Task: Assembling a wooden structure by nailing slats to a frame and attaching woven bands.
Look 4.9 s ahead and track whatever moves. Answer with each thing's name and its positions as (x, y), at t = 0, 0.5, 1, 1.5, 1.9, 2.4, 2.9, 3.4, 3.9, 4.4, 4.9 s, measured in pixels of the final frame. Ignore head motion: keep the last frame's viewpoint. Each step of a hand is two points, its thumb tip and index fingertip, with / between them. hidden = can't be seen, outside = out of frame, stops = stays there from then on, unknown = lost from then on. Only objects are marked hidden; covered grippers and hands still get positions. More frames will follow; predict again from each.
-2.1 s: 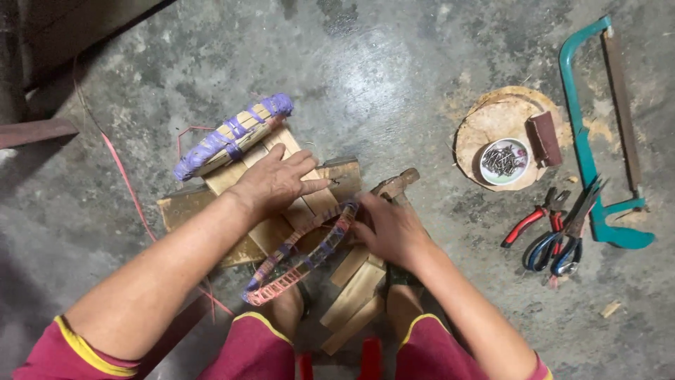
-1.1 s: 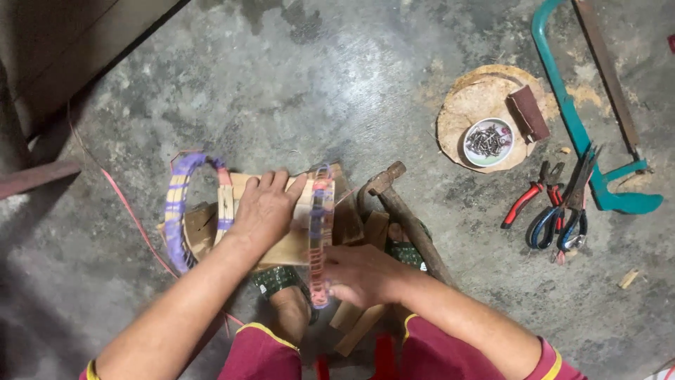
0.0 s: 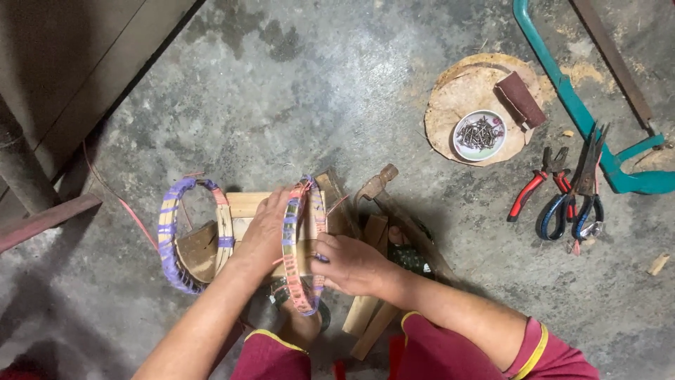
wooden slat frame with two wrapped hoops: (251, 237) (247, 230) (254, 231) (256, 232) (259, 230) (269, 232) (293, 228) (301, 217) (304, 215) (302, 233) (296, 229)
claw hammer with wooden handle: (403, 224) (403, 224) (403, 224) (403, 224) (405, 213) (380, 238) (396, 218) (424, 211) (474, 201) (457, 212) (443, 198)
left hand: (295, 228)/(306, 193) (288, 243)/(299, 190) (284, 259)/(300, 203) (290, 245)/(304, 211) (301, 244)/(308, 214) (311, 241)/(318, 206) (310, 218)/(309, 196) (317, 241)/(318, 202) (313, 225)/(319, 192) (249, 302)/(250, 302) (255, 284)/(250, 246)
right hand: (317, 279)/(312, 263) (320, 269)/(315, 256) (326, 268)/(313, 255) (331, 272)/(319, 249) (399, 221)/(398, 189) (380, 248)/(369, 214) (394, 241)/(386, 211) (404, 234)/(405, 226) (452, 238)/(449, 215) (427, 218)/(436, 187) (348, 291)/(337, 268)

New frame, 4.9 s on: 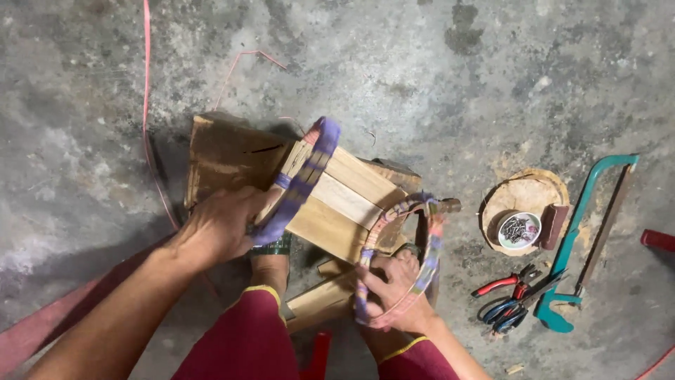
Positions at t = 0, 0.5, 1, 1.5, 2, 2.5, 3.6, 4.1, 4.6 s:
wooden slat frame with two wrapped hoops: (340, 208) (342, 198) (348, 203) (345, 217) (325, 214) (336, 212) (311, 207) (304, 207) (304, 209)
left hand: (255, 237)/(275, 192) (186, 177)/(205, 178) (279, 149)/(285, 138) (204, 140)/(211, 105) (332, 235)/(340, 182) (358, 252)/(393, 177) (345, 275)/(371, 193) (335, 269)/(359, 177) (336, 249)/(362, 201)
right hand: (360, 296)/(356, 268) (389, 264)/(383, 248) (390, 266)/(388, 253) (396, 285)/(390, 269) (415, 281)/(410, 273) (407, 274)/(406, 269) (404, 226)/(410, 211) (380, 197)/(388, 178) (436, 214)/(449, 196)

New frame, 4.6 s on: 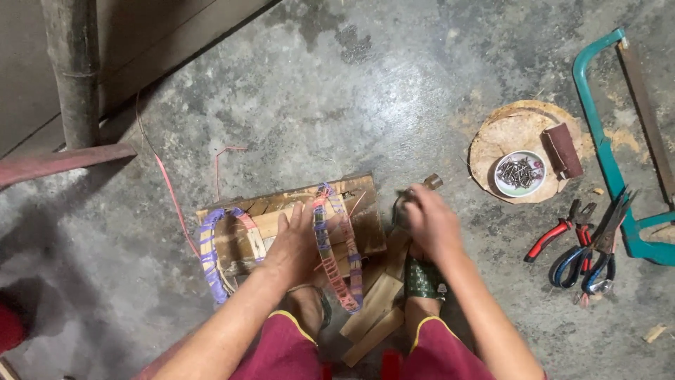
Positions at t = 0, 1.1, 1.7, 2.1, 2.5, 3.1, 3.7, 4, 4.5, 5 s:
wooden slat frame with two wrapped hoops: (281, 243) (275, 245) (278, 244) (270, 243) (267, 244) (273, 240) (271, 237) stops
claw hammer with wooden handle: (435, 227) (391, 256) (393, 247) (406, 265) (400, 267) (406, 266) (408, 271) (405, 256) (418, 256) (415, 256)
left hand: (313, 266)/(325, 220) (325, 259)/(321, 210) (326, 261)/(317, 210) (322, 265)/(315, 216) (319, 262)/(324, 214) (311, 259)/(327, 214) (305, 261)/(318, 213) (306, 261)/(318, 214) (303, 264)/(318, 212) (308, 260)/(311, 206)
right hand: (406, 204)/(411, 183) (371, 259)/(365, 227) (371, 247)/(366, 220) (370, 257)/(365, 231) (373, 267)/(365, 242) (371, 261)/(363, 238) (369, 270)/(358, 246) (378, 245)/(368, 215) (370, 236)/(360, 208) (378, 242)/(372, 217)

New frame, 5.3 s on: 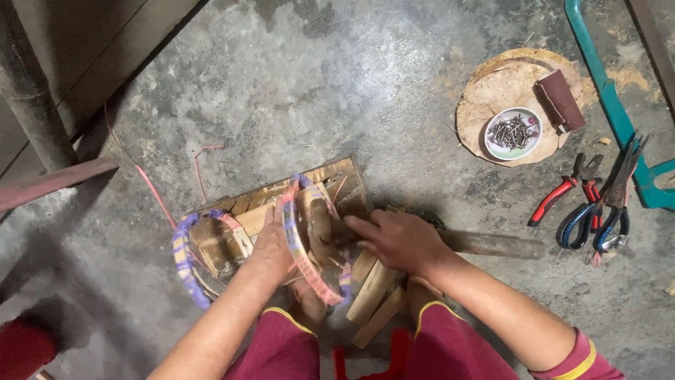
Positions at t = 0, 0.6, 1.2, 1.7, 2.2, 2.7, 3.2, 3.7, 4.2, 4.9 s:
wooden slat frame with two wrapped hoops: (260, 245) (262, 238) (265, 236) (267, 235) (266, 232) (265, 234) (262, 234) (260, 233) (265, 233) (266, 235)
claw hammer with wooden handle: (411, 239) (433, 249) (413, 228) (405, 238) (418, 237) (422, 229) (423, 236) (426, 247) (412, 238) (420, 237)
left hand: (299, 250)/(312, 206) (306, 266)/(314, 202) (307, 265)/(320, 195) (294, 255)/(311, 207) (308, 231)/(314, 192) (305, 248)/(324, 195) (303, 266)/(329, 188) (305, 257)/(327, 187) (307, 252)/(322, 200) (315, 268)/(317, 199)
right hand: (361, 241)/(348, 216) (403, 255)/(407, 210) (382, 228)/(387, 189) (370, 236)/(359, 210) (373, 232)/(352, 208) (383, 219)/(383, 185) (396, 227)/(397, 196) (385, 238)/(380, 207) (369, 230)/(358, 202) (373, 221)/(379, 204)

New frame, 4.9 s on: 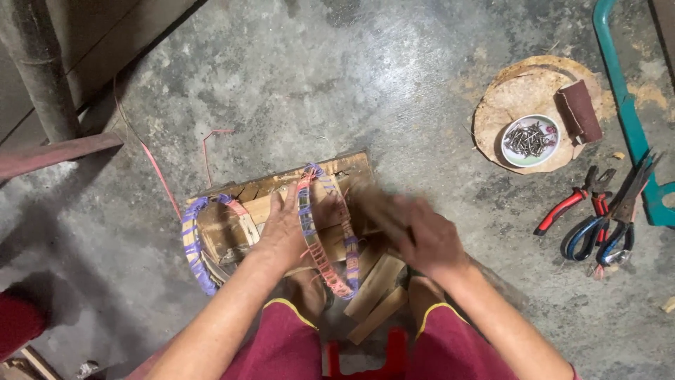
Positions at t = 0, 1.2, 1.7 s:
claw hammer with wooden handle: (427, 243) (409, 243) (405, 245)
left hand: (318, 268)/(323, 199) (322, 264)/(311, 201) (330, 259)/(318, 208)
right hand: (380, 224)/(387, 207) (372, 235)/(362, 208) (368, 237)/(365, 211)

